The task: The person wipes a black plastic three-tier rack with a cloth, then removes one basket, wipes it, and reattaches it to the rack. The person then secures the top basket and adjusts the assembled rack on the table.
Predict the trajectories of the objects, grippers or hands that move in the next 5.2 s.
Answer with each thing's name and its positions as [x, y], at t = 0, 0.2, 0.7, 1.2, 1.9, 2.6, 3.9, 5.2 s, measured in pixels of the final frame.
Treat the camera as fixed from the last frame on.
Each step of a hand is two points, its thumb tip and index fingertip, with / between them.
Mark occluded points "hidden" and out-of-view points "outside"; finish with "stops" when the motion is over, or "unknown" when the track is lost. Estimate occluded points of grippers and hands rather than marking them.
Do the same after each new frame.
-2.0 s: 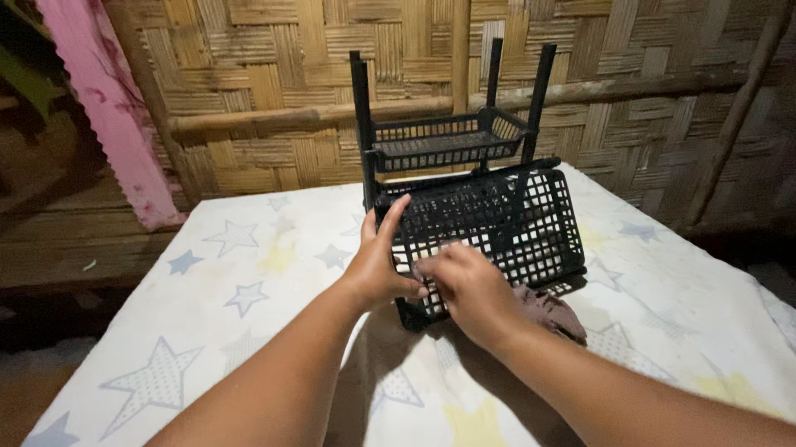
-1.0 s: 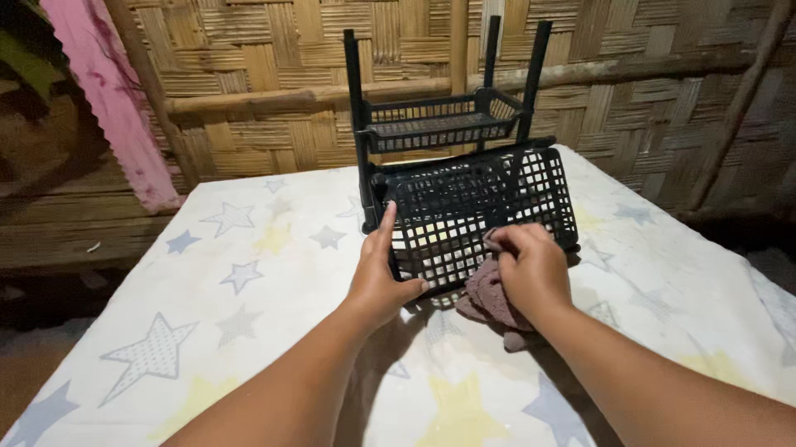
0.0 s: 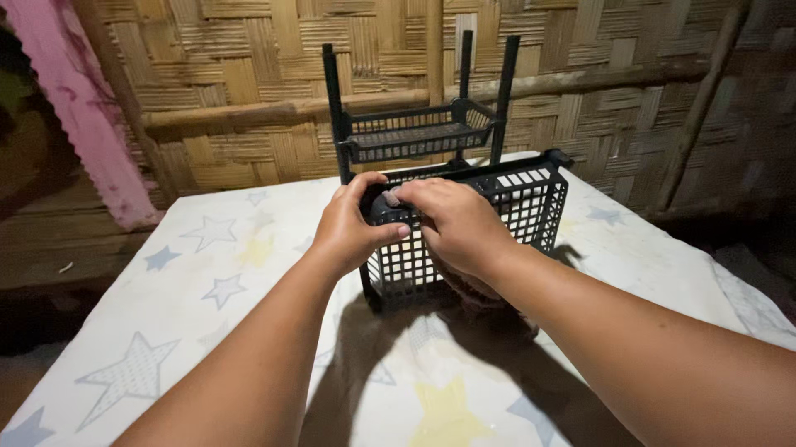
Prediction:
black plastic basket tray: [463, 233] [462, 234] [453, 236] [444, 241] [442, 241] [477, 177] [440, 194] [478, 158]
mauve cleaning cloth: [483, 293] [492, 295] [500, 297] [520, 289] [520, 291] [540, 266] [488, 244] [547, 247]
left hand: [406, 234]/[380, 181] [407, 236]/[389, 186] [402, 239]/[387, 190] [394, 240]/[381, 180] [453, 247]/[434, 170] [458, 211]/[411, 165] [436, 165]/[395, 89] [472, 136]/[411, 86]
right hand: [423, 220]/[398, 200] [469, 202]/[446, 187] [469, 204]/[443, 184] [533, 183]/[509, 172] [544, 185]/[521, 171] [488, 72]/[487, 68] [444, 108]/[423, 94] [562, 68]/[574, 57]

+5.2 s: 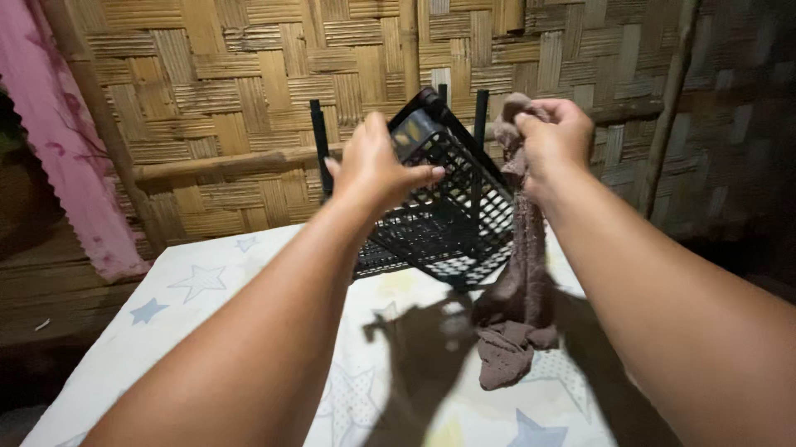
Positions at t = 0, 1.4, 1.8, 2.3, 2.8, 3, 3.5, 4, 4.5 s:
black plastic basket tray: [450, 196] [428, 265] [415, 270] [407, 264] [404, 268] [403, 272] [399, 276] [426, 262] [444, 244]
mauve cleaning cloth: [522, 276] [481, 313] [493, 316] [503, 288] [495, 313] [501, 322] [494, 351] [535, 306] [570, 312]
left hand: [443, 177]/[385, 134] [388, 267]/[368, 225] [379, 268]/[370, 216] [405, 266]/[397, 213] [403, 260]/[394, 214] [403, 261]/[391, 213] [387, 276]/[364, 222] [385, 278]/[355, 233] [403, 262]/[375, 221]
right hand: [520, 113]/[529, 104] [448, 216]/[437, 213] [480, 207]/[473, 203] [526, 163]/[534, 159] [502, 225]/[493, 226] [499, 238]/[493, 234] [483, 317]/[502, 295] [553, 306]/[537, 293] [560, 291]/[590, 239]

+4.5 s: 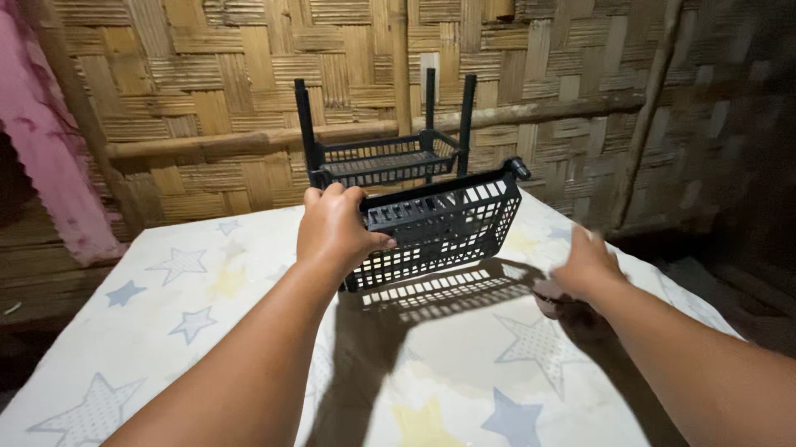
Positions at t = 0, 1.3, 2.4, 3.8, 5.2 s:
black plastic basket tray: [432, 230] [472, 208] [487, 249] [437, 330] [492, 339]
mauve cleaning cloth: [555, 298] [585, 315] stops
black plastic tiered rack: [386, 163] [396, 168] [273, 216] [263, 220] [318, 213]
left hand: [391, 248]/[363, 206] [338, 172]/[321, 165] [189, 225]/[168, 221] [194, 280]/[164, 271] [429, 406]/[417, 315]
right hand: [545, 278]/[576, 227] [545, 220]/[535, 185] [574, 248]/[562, 218] [369, 255]/[389, 219] [518, 287]/[504, 245]

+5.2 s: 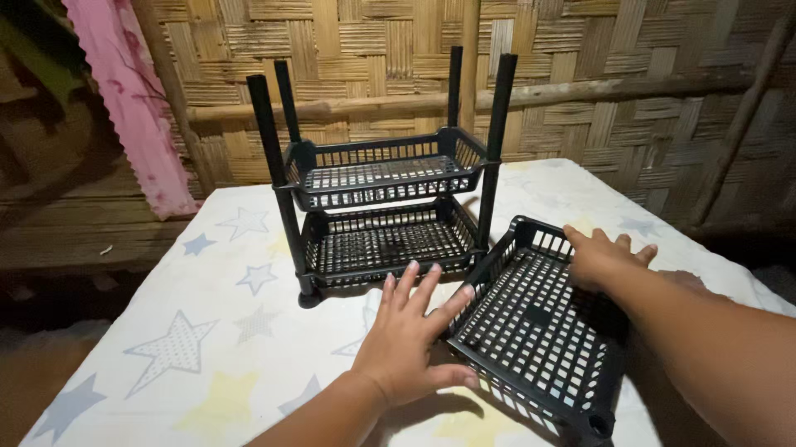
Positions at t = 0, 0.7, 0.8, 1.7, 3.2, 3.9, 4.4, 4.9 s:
black plastic basket tray: [542, 323] [546, 270] [552, 261] [495, 161] [367, 19] [367, 56] stops
left hand: [478, 380]/[471, 289] [452, 282]/[437, 216] [458, 261]/[442, 194] [421, 267]/[373, 170] [285, 38]/[233, 4] [281, 55]/[243, 41] [262, 84]/[205, 24] [237, 71]/[233, 64]
right hand: [577, 272]/[566, 227] [630, 228]/[611, 204] [635, 221]/[623, 201] [621, 176]/[633, 154] outside [505, 26]/[489, 3] [506, 39]/[501, 3] [488, 77]/[518, 2]

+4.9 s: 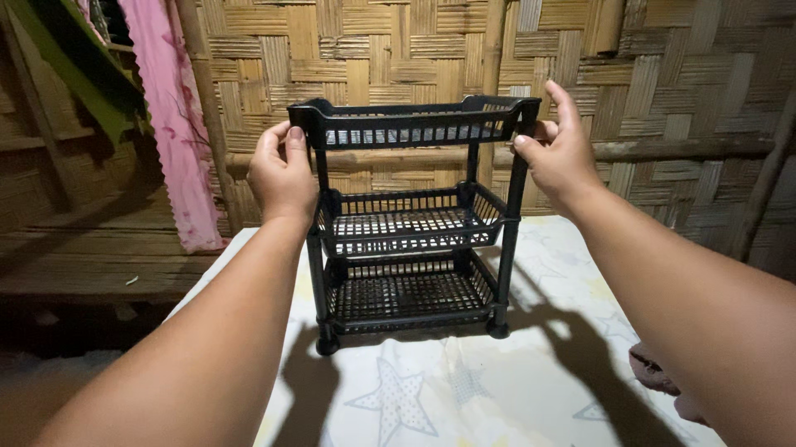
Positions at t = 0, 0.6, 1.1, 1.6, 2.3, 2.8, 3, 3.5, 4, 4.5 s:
left hand: [299, 126]/[296, 121] [284, 130]/[295, 129] [289, 123]/[301, 128] [290, 129]/[299, 132] [413, 299]/[397, 234] [406, 276]/[388, 223] [423, 232]/[397, 169] [459, 184]/[446, 111] [448, 186]/[449, 114] [459, 127]/[452, 126]
right hand: [517, 140]/[546, 80] [518, 137]/[539, 83] [520, 135]/[535, 85] [517, 139]/[538, 85] [498, 223]/[504, 211] [494, 223]/[523, 193] [505, 181]/[558, 113] [510, 158]/[531, 107] [517, 153]/[534, 117] [516, 149]/[536, 116]

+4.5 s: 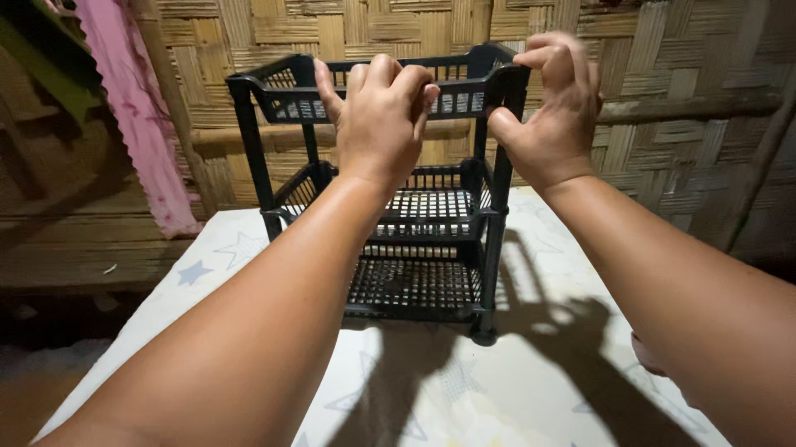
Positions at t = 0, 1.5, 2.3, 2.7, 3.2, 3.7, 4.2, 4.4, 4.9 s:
black plastic basket tray: [377, 87] [375, 75] [368, 83] [392, 82] [397, 81] [378, 73] [362, 85] [364, 84] [395, 77]
left hand: [436, 88]/[427, 87] [442, 87]/[424, 73] [445, 267]/[421, 209] [463, 277]/[404, 207] [424, 266]/[415, 232] [310, 240]/[288, 191] [305, 249]/[255, 194] [348, 238]/[268, 192] [362, 206]/[317, 169]
right hand: [507, 114]/[530, 71] [507, 91]/[527, 54] [492, 183]/[491, 168] [455, 204]/[462, 189] [489, 231]/[483, 210] [437, 227]/[424, 199] [431, 241]/[440, 190] [432, 251]/[437, 204] [417, 249]/[441, 221]

